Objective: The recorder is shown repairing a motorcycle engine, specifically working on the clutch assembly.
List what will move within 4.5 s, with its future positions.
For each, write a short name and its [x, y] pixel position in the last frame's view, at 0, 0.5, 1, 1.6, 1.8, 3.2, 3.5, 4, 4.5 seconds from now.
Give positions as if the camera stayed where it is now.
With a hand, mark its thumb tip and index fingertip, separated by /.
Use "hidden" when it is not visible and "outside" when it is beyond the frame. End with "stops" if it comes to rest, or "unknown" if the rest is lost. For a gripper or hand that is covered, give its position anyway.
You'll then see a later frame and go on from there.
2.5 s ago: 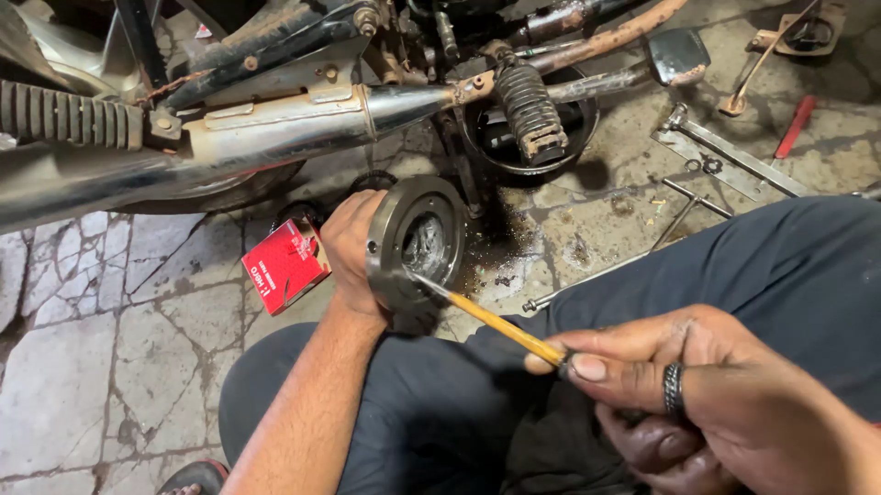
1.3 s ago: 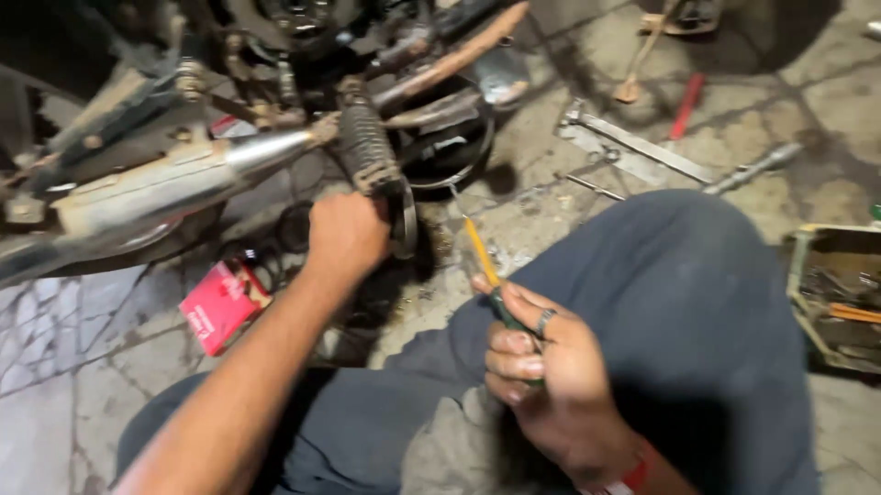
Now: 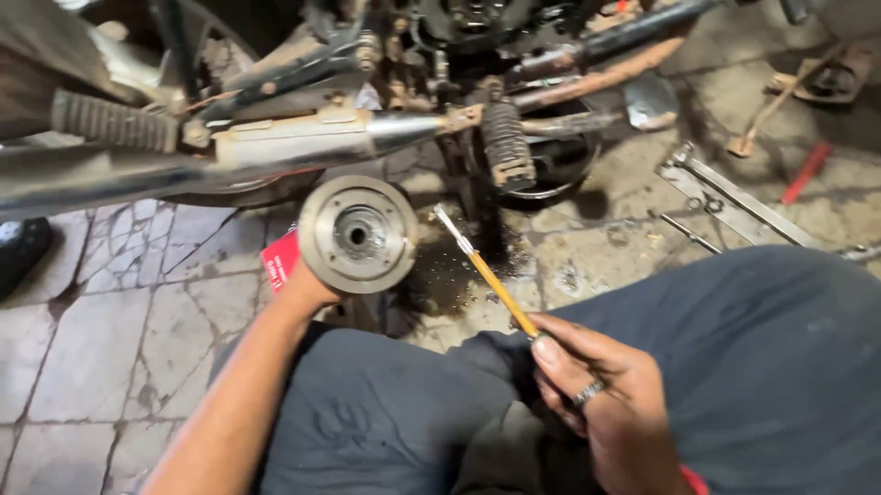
round metal clutch rotor: [358, 234] [381, 254] [378, 253] [374, 243] [371, 228] [354, 223] [349, 223] [390, 241] [414, 261]
screwdriver with green handle and yellow shaft: [512, 309] [471, 265] [466, 262] [470, 309] [489, 291] [646, 199] [595, 303] [485, 283] [494, 292]
left hand: [381, 274]/[376, 226] [397, 273]/[396, 240] [387, 270]/[383, 244] [381, 255]/[369, 235] [386, 240]/[372, 218] [355, 242]/[337, 214] [376, 256]/[361, 226] [419, 270]/[408, 232] [429, 298]/[435, 268]
right hand: [545, 349]/[525, 323] [558, 296]/[495, 257] [554, 296]/[482, 256] [513, 316]/[498, 316] [533, 299]/[511, 304] [684, 207]/[675, 213] [648, 335]/[637, 312] [530, 317]/[521, 297] [531, 316]/[521, 302]

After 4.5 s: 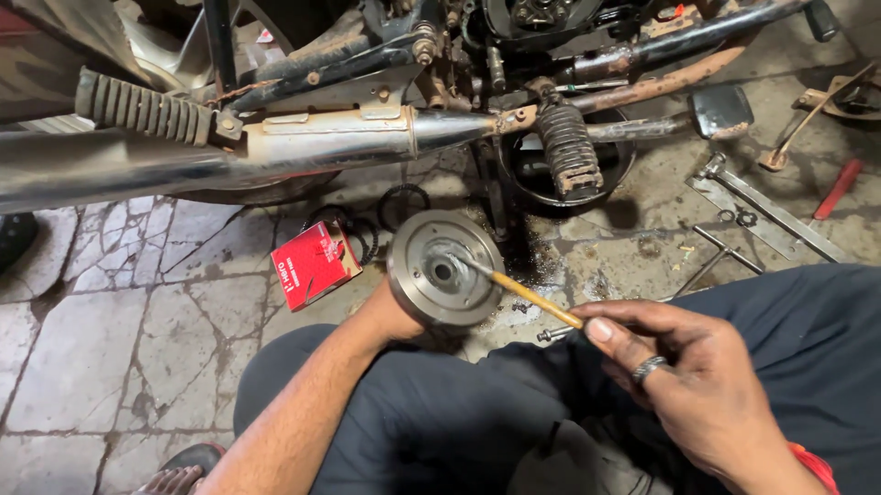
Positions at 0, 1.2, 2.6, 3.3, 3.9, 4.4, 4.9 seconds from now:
round metal clutch rotor: [445, 269] [445, 268] [497, 350] [611, 254] [605, 251] [600, 249] [404, 239]
screwdriver with green handle and yellow shaft: [551, 308] [561, 315] [558, 321] [865, 148] outside outside [631, 178]
left hand: [459, 308]/[467, 277] [463, 308]/[460, 265] [505, 385]/[514, 341] [584, 248]/[585, 246] [584, 219]/[599, 225] [579, 244]/[575, 245] [415, 259]/[404, 250]
right hand: [594, 335]/[579, 319] [625, 335]/[597, 334] [596, 290]/[555, 288] outside outside outside [684, 238]/[670, 192]

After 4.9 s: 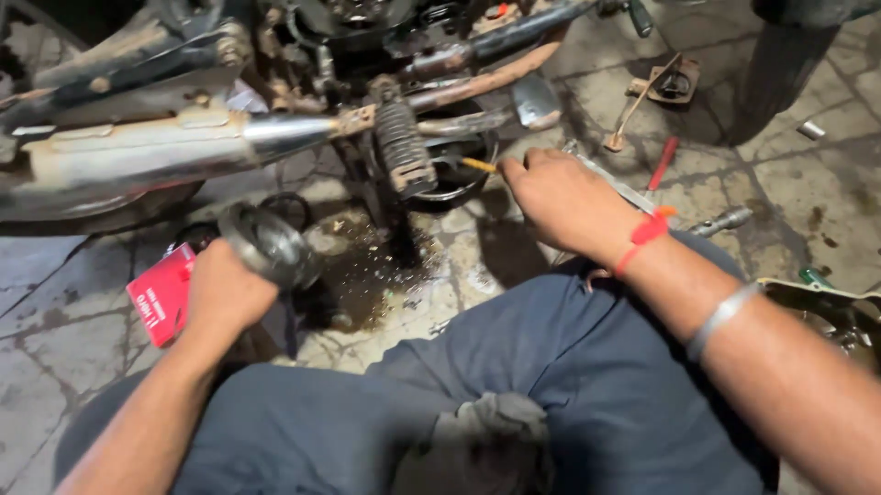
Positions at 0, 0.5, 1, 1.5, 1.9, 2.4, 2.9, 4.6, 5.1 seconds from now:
round metal clutch rotor: [268, 246] [279, 227] [281, 228] [291, 230] [299, 241] [261, 228] [227, 189] [299, 233] [324, 257]
screwdriver with green handle and yellow shaft: [482, 165] [471, 201] [491, 187] [503, 213] [522, 171] [499, 231] [480, 213] [448, 203] [448, 203]
grey cloth rag: [482, 444] [482, 444] [482, 444] [482, 444] [482, 444] [482, 444] [482, 444] [522, 341] [353, 317]
left hand: [282, 266]/[272, 258] [287, 241]/[277, 241] [290, 239]/[278, 236] [302, 242]/[286, 244] [316, 271]/[287, 229] [308, 254]/[286, 216] [291, 227]/[274, 201] [348, 267]/[343, 223] [365, 321]/[366, 258]
right hand: [534, 219]/[517, 176] [504, 237]/[487, 204] [511, 201]/[505, 186] [525, 205]/[508, 207] [541, 181]/[531, 173] [533, 243]/[504, 224] [482, 245]/[476, 221] [596, 308]/[624, 275] [294, 423]/[264, 325]

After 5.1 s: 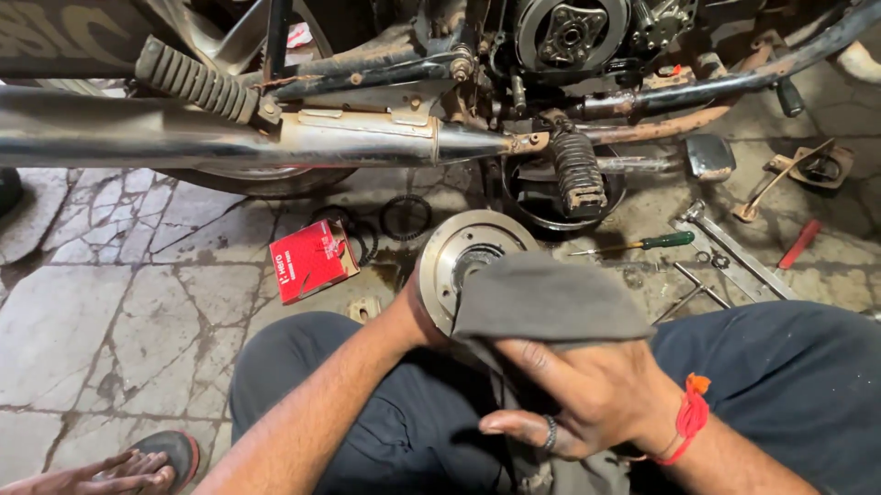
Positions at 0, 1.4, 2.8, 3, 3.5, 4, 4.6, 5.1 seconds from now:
round metal clutch rotor: [468, 268] [476, 295] [490, 281] [487, 280] [493, 301] [498, 314] [474, 280] [494, 303]
grey cloth rag: [551, 330] [565, 355] [612, 373] [583, 405] [582, 427] [554, 458] [557, 411] [554, 367]
left hand: [490, 335]/[510, 278] [506, 363]/[521, 253] [496, 304]/[480, 280] [500, 311]/[481, 283] [500, 323]/[490, 296] [492, 307]/[480, 297] [477, 287]/[465, 270] [492, 312]/[485, 290]
right hand: [486, 412]/[490, 319] [548, 359]/[510, 341] [660, 329]/[693, 241] [573, 334]/[582, 296] [561, 305]/[524, 295] [522, 372]/[503, 337] [600, 359]/[576, 337] [562, 359]/[560, 311]

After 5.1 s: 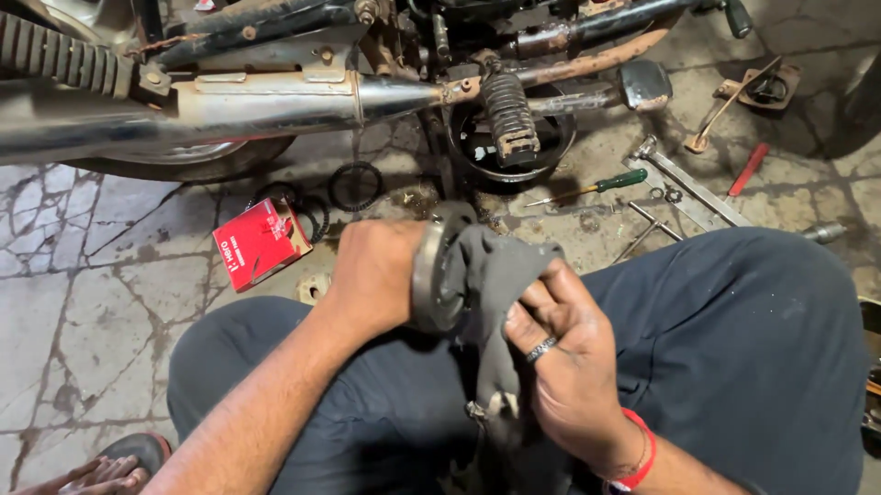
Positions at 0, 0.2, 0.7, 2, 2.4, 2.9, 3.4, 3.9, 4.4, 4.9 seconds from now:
round metal clutch rotor: [440, 267] [447, 284] [454, 278] [413, 238] [413, 239] [409, 237] [431, 267] [443, 269] [435, 268] [448, 280]
grey cloth rag: [502, 323] [495, 329] [481, 323] [554, 331] [547, 332] [538, 387] [533, 403] [538, 410] [548, 352] [468, 347]
left hand: [439, 277]/[429, 254] [448, 282]/[440, 267] [451, 275]/[441, 262] [430, 255]/[419, 232] [426, 262]/[411, 237] [420, 262]/[406, 234] [456, 296]/[457, 254] [453, 293]/[438, 266] [440, 283]/[427, 258] [465, 299]/[439, 275]
right hand: [505, 314]/[500, 265] [508, 325]/[509, 269] [490, 287]/[478, 265] [586, 220]/[570, 175] [582, 215]/[565, 179] [535, 257]/[536, 229] [484, 297]/[443, 253] [494, 307]/[463, 278] [588, 254]/[585, 226] [466, 300]/[459, 285]

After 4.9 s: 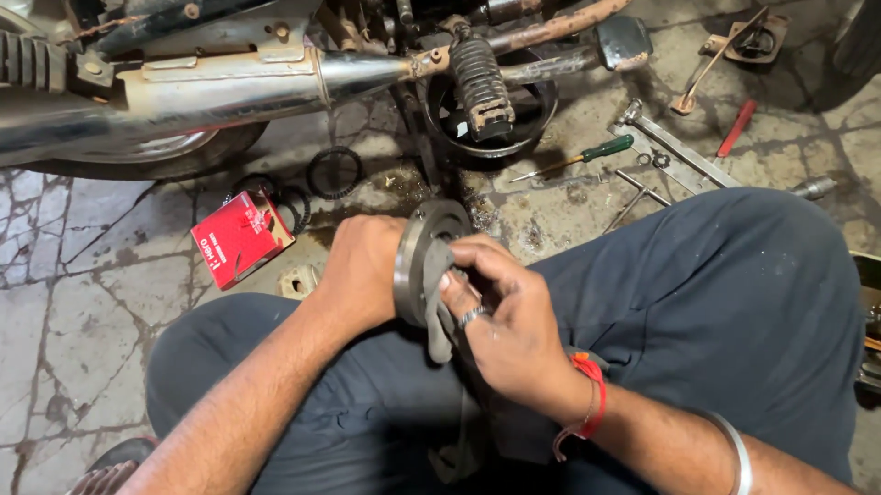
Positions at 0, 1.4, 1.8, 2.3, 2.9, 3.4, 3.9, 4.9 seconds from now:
round metal clutch rotor: [427, 263] [414, 258] [414, 259] [415, 255] [434, 243] [382, 212] [387, 223] [448, 287]
grey cloth rag: [447, 330] [525, 329] [513, 359] [515, 381] [476, 347] [525, 335] [513, 345] [513, 368]
left hand: [445, 282]/[418, 259] [424, 276]/[416, 237] [433, 277]/[419, 248] [428, 272]/[412, 244] [418, 236]/[406, 225] [400, 232]/[384, 210] [421, 253]/[398, 197] [465, 304]/[448, 277]
right hand: [443, 282]/[435, 267] [542, 216]/[545, 186] [474, 240]/[442, 211] [488, 279]/[457, 241] [468, 286]/[445, 272] [539, 241]/[529, 203] [517, 289]/[519, 241] [483, 315]/[499, 283]

